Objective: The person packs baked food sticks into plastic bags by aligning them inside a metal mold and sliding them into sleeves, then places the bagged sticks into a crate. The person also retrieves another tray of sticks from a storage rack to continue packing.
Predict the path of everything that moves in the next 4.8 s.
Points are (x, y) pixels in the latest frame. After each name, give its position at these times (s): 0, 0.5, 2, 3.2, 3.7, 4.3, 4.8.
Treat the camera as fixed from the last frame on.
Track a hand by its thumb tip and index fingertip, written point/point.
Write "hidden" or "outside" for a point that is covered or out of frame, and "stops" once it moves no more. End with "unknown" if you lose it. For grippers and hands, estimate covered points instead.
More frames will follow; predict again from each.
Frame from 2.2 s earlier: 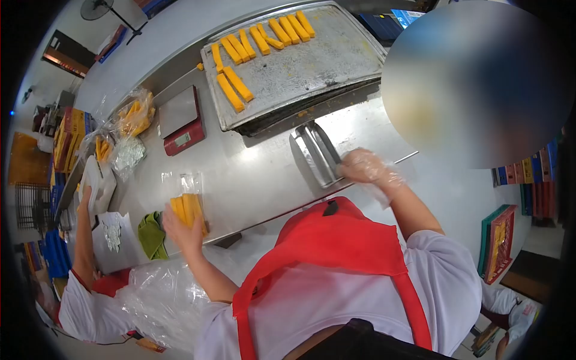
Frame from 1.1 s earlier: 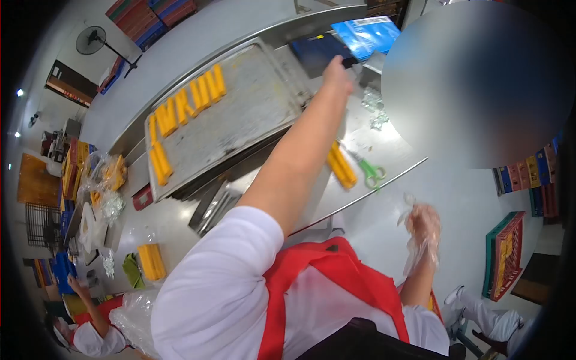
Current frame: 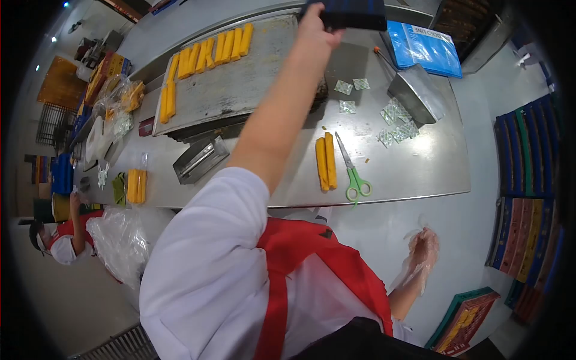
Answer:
metal mold with plunger: (201, 158) (201, 158) (201, 158) (201, 158) (201, 158) (206, 176) (194, 177)
dark blue digital scale: (351, 13) (64, 122) (72, 210) (110, 173) stops
bunch of yellow sticks: hidden hidden (154, 142) (139, 165) (160, 169) (186, 180) (148, 177)
left hand: (320, 3)/(321, 6) (60, 156)/(62, 146) (74, 226)/(76, 222) (106, 183)/(108, 179) (103, 174)/(104, 165) (185, 189)/(183, 160) (175, 190)/(175, 166)
right hand: (427, 232)/(426, 229) (368, 131)/(377, 123) (211, 139)/(221, 123) (198, 166)/(212, 154) (230, 170)/(235, 159) (217, 165)/(230, 169) (189, 72)/(193, 52)

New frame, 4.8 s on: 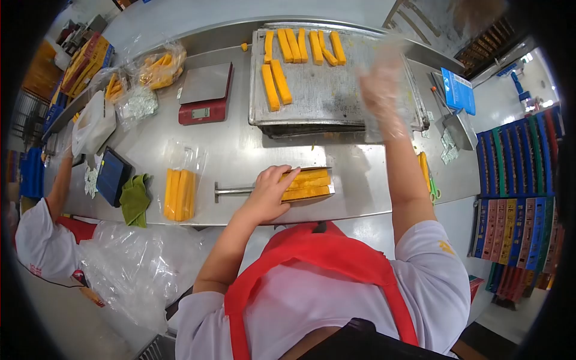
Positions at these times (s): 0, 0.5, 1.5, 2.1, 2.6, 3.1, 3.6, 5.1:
metal mold with plunger: (304, 184) (302, 185) (296, 182) (302, 177) (302, 176) (302, 176) (300, 173) (323, 180)
bunch of yellow sticks: (275, 85) (275, 85) (335, 187) (305, 175) (305, 175) (305, 175) (305, 175) hidden
bunch of yellow sticks: (304, 47) (304, 47) (304, 47) (304, 47) (304, 47) (302, 43) (327, 164) hidden
left hand: (285, 201)/(298, 170) (283, 201)/(296, 169) (280, 196)/(289, 151) (282, 193)/(287, 147) (283, 192)/(286, 149) (282, 191)/(287, 149) (283, 189)/(288, 142) (167, 281)/(167, 278)
right hand: (363, 67)/(376, 50) (353, 57)/(356, 55) (361, 195)/(342, 167) (387, 73)/(390, 43) (296, 52)/(310, 52) (305, 59)/(314, 52) (344, 179)/(341, 156) (420, 124)/(422, 121)

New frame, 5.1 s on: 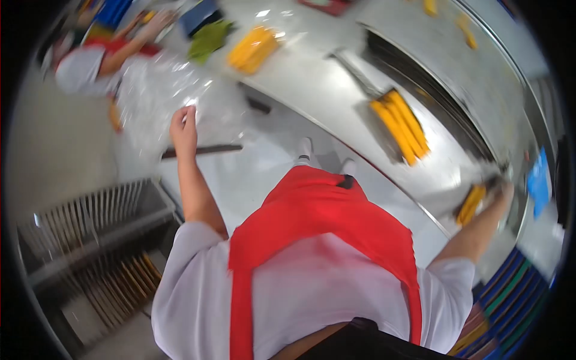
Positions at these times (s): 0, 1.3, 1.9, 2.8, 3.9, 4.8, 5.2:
metal mold with plunger: (392, 124) (392, 124) (392, 124) (392, 124) (392, 124) (398, 140) (422, 177)
clear plastic sleeve bag: hidden hidden (253, 104) (286, 129) (292, 58) (321, 86) (335, 100)
left hand: (185, 109)/(188, 109) (102, 119)/(96, 115) (171, 94)/(161, 79) (230, 105)/(233, 94) (270, 44)/(294, 29) (277, 72)/(310, 57) (315, 89)/(350, 74)
right hand: (497, 171)/(500, 171) (395, 113)/(414, 109) (316, 139)/(316, 131) (347, 168)/(346, 162) (269, 43)/(248, 29) (390, 116)/(378, 93) (422, 214)/(412, 207)

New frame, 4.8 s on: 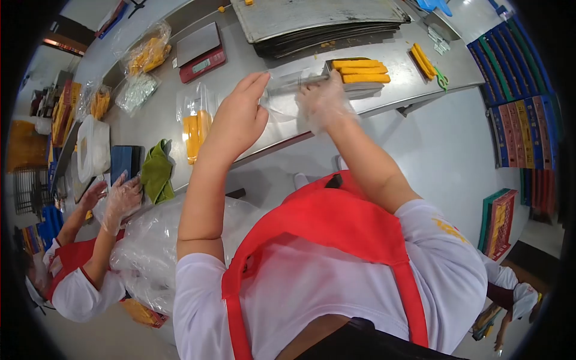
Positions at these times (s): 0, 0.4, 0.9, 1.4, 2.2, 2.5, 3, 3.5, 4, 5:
metal mold with plunger: (353, 79) (387, 81) (377, 91) (342, 78) (386, 71) (383, 68) (371, 70) stops
clear plastic sleeve bag: (286, 94) (300, 97) (303, 79) (322, 90) (281, 100) (196, 44) (190, 41) (187, 46) (188, 43) (178, 139)
left hand: (257, 107)/(268, 75) (289, 96)/(296, 65) (342, 84)/(344, 58) (361, 91)/(355, 52) (289, 105)/(279, 59) (195, 50)/(176, 18) (188, 41)/(167, 18) unknown
right hand: (334, 71)/(309, 71) (415, 95)/(406, 101) (411, 87)/(414, 97) (367, 73)/(367, 69) (411, 65)/(407, 57) (402, 68)/(402, 61) (432, 76)/(436, 77) (410, 35)/(414, 33) (420, 49)/(422, 43) (386, 14)/(388, 13)

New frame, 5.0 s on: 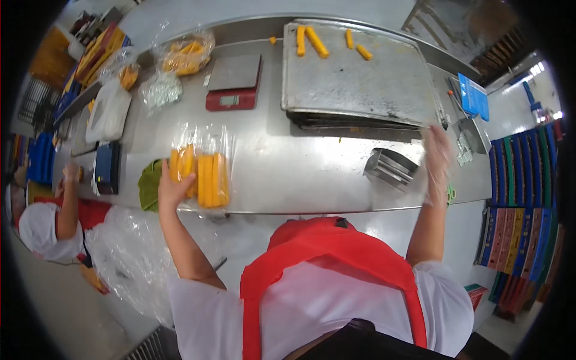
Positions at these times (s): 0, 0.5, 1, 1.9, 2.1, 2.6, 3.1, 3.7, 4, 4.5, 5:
long yellow stick: (317, 41) (319, 39) (341, 79) stops
yellow stick: (301, 40) (301, 40) (301, 40) (301, 40) (301, 40) (301, 40) (324, 52) (354, 70) (367, 76) (356, 78) (362, 65)
short yellow stick piece: (364, 52) (364, 52) (359, 48) hidden hidden outside hidden hidden hidden hidden hidden
short yellow stick piece: (349, 39) (349, 39) (349, 39) (305, 25) (311, 8) outside hidden hidden hidden hidden hidden
left hand: (189, 177)/(161, 157) (182, 204)/(162, 187) (171, 185)/(155, 168) (152, 199)/(136, 183) (142, 195)/(128, 178) (138, 173)/(126, 157) (135, 197)/(126, 185) (155, 214)/(143, 200) (168, 226)/(151, 210) (172, 245)/(154, 229) (158, 255)/(144, 243)
right hand: (426, 130)/(428, 126) (334, 51)/(333, 49) (352, 43)/(359, 37) (290, 39)/(293, 36) (301, 17)/(303, 13) outside (294, 33)/(302, 31) (372, 85)/(367, 73) (376, 88)/(373, 77) (369, 90)/(365, 85) (381, 73)/(379, 64)

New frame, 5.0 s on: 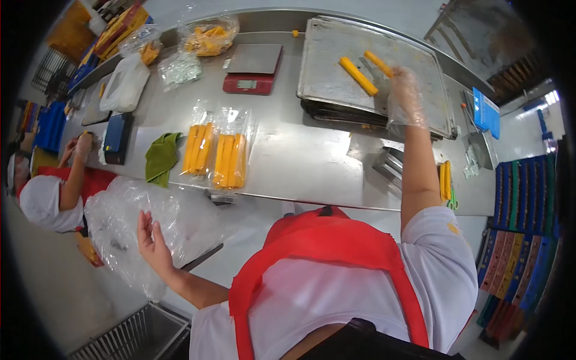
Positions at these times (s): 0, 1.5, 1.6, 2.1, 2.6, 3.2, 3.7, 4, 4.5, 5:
metal mold with plunger: (390, 166) (381, 169) (379, 164) (398, 134) (398, 134) hidden hidden hidden hidden hidden
long yellow stick: (358, 76) (453, 180) (451, 177) hidden hidden hidden hidden hidden hidden hidden
left hand: (156, 224)/(143, 210) (369, 180)/(371, 165) (363, 172)/(366, 157) (366, 149)/(360, 130) (304, 353)/(304, 353) outside outside outside outside outside
right hand: (396, 75)/(395, 66) (454, 194)/(459, 192) (453, 191)/(457, 188) (470, 158)/(472, 157) (355, 130)/(345, 120) (236, 322)/(233, 320) (227, 357)/(228, 358) outside outside (219, 357)/(220, 358)

